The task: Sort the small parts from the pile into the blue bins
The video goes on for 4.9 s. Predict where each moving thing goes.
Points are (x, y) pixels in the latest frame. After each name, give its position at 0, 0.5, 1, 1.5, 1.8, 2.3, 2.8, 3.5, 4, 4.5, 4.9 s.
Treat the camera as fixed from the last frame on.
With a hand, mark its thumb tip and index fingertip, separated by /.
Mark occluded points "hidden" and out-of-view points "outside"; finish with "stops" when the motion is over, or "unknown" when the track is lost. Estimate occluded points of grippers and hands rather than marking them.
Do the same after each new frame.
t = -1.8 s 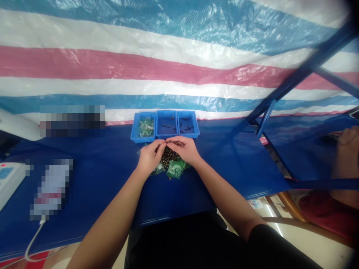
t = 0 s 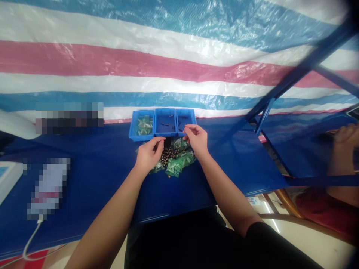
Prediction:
small black cylindrical part: hidden hidden (191, 145) (185, 139) (172, 141) (169, 140) stops
right hand: (185, 127)/(185, 127) (185, 134)/(183, 134) (194, 148)/(191, 145) (188, 141)/(186, 139) (176, 145)/(174, 144) (173, 144)/(171, 140) (172, 142)/(170, 139) stops

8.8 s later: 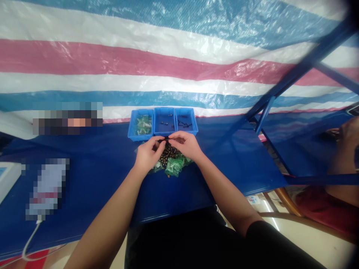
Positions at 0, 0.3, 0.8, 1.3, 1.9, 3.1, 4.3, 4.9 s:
small black cylindrical part: (167, 137) (167, 138) (166, 138) (167, 139) (167, 140) (165, 138) (183, 129) hidden
right hand: (170, 141)/(169, 138) (170, 142)/(169, 138) (169, 143)/(169, 139) (170, 142)/(169, 139) (169, 143)/(168, 141) (169, 141)/(167, 138) (186, 127)/(185, 126) (192, 142)/(188, 144)

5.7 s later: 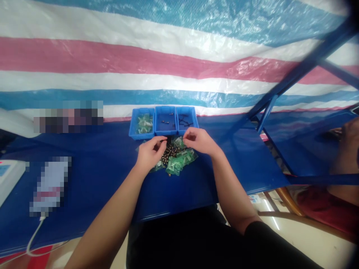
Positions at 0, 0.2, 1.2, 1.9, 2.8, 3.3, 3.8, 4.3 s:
small black cylindrical part: (183, 138) (174, 139) (168, 139) stops
right hand: (186, 142)/(185, 141) (177, 142)/(174, 141) (172, 143)/(169, 140) (171, 142)/(168, 138) stops

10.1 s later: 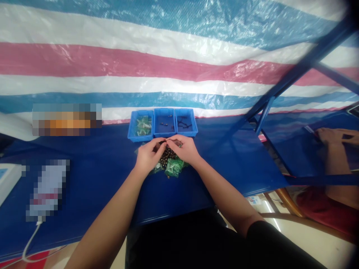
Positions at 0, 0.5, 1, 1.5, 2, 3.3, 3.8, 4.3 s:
small black cylindrical part: (165, 140) (166, 139) (170, 136) (181, 129) hidden hidden hidden hidden
small black cylindrical part: hidden hidden hidden hidden (167, 152) (167, 139) stops
right hand: (168, 142)/(166, 141) (169, 141)/(168, 139) (172, 137)/(172, 135) (184, 130)/(182, 125) (170, 155)/(169, 155) (170, 141)/(168, 141) (168, 142)/(168, 142) (167, 143)/(166, 139)

